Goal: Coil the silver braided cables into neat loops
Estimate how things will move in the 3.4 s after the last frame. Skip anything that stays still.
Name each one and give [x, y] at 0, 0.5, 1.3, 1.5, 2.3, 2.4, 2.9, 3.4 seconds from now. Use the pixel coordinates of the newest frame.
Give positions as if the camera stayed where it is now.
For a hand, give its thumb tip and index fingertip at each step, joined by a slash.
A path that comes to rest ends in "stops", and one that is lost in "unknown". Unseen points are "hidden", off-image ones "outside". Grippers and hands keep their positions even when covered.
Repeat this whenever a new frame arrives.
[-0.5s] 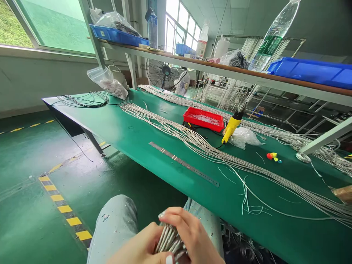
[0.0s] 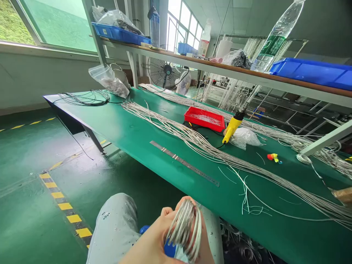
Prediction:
coiled silver braided cable: [185, 229] [176, 210] [179, 233] [179, 230] [179, 235] [181, 240] [182, 237] [142, 200]
left hand: outside/[193, 254] [185, 219]/[176, 237] outside outside/[190, 259] outside/[183, 259] outside outside [135, 191]/[135, 211]

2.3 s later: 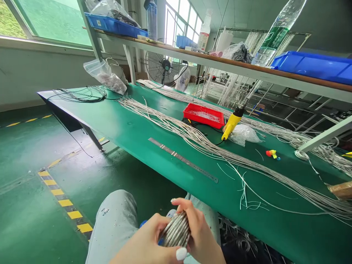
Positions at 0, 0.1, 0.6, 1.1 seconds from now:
coiled silver braided cable: [176, 232] [179, 237] [179, 234] [139, 198]
left hand: [187, 262]/[180, 255] outside outside [131, 189]/[132, 208]
right hand: [173, 232]/[170, 209] [177, 226]/[177, 206] [172, 213]/[177, 209] [170, 207]/[171, 202]

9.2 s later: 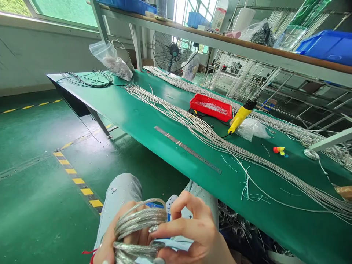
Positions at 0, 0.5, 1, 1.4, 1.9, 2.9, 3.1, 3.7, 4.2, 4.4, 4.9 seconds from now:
coiled silver braided cable: [140, 231] [143, 234] [149, 201] [158, 195] [163, 202] [161, 178] [178, 177] [183, 158] [187, 155] stops
right hand: outside/[153, 237] [170, 232]/outside [176, 208]/[164, 204] [184, 225]/[177, 198] [175, 203]/[169, 186] [158, 205]/[178, 177] [174, 178]/[185, 164] [188, 159]/[184, 155] [189, 157]/[190, 148] [190, 155]/[191, 148] [192, 153]/[190, 146]

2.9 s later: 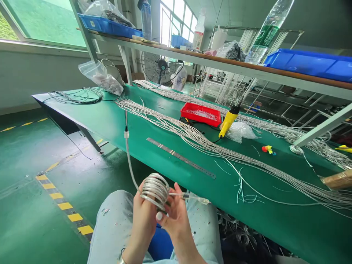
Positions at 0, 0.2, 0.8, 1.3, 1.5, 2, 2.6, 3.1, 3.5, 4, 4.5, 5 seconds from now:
coiled silver braided cable: [155, 192] [172, 189] [177, 168] [181, 164] [182, 163] [183, 162] [184, 167] [177, 177] [174, 174] [177, 184] [179, 190] [182, 168]
left hand: [160, 188]/[158, 179] [171, 187]/[171, 180] [176, 168]/[177, 167] [179, 164]/[182, 159] [177, 162]/[179, 159] [181, 160]/[183, 156] [179, 160]/[180, 153] [170, 172]/[176, 163] [167, 173]/[170, 162] [172, 182]/[172, 176] [172, 184]/[175, 182] [174, 170]/[179, 165]
right hand: [153, 221]/[172, 189] [168, 190]/[178, 174] [182, 168]/[178, 165] [183, 167]/[183, 157] [184, 164]/[184, 157] [185, 162]/[183, 155] [186, 163]/[193, 149] [199, 154]/[199, 149] [175, 179]/[189, 162] [182, 184]/[181, 167] [177, 185]/[178, 172] [176, 175]/[185, 155]

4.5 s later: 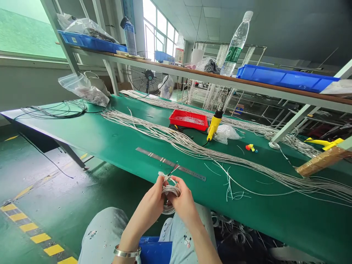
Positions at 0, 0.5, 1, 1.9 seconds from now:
coiled silver braided cable: [170, 197] [172, 175] [172, 174] [168, 194]
left hand: [163, 192]/[166, 190] [165, 178]/[170, 172] [168, 171]/[170, 167] [164, 187]/[171, 182]
right hand: [168, 192]/[169, 179] [166, 183]/[174, 162] [175, 177]/[173, 174] [172, 187]/[170, 181]

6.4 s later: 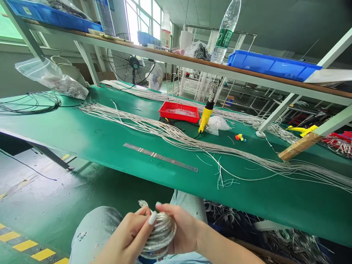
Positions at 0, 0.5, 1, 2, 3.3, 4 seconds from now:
coiled silver braided cable: [158, 235] [161, 222] [164, 207] [174, 208] [152, 206] [143, 208]
left hand: [154, 218]/[150, 241] [160, 202]/[156, 233] [158, 192]/[159, 219] [172, 196]/[168, 223] [143, 189]/[139, 215] [137, 192]/[131, 217]
right hand: [158, 207]/[146, 233] [178, 205]/[162, 205] [175, 189]/[166, 196] unknown

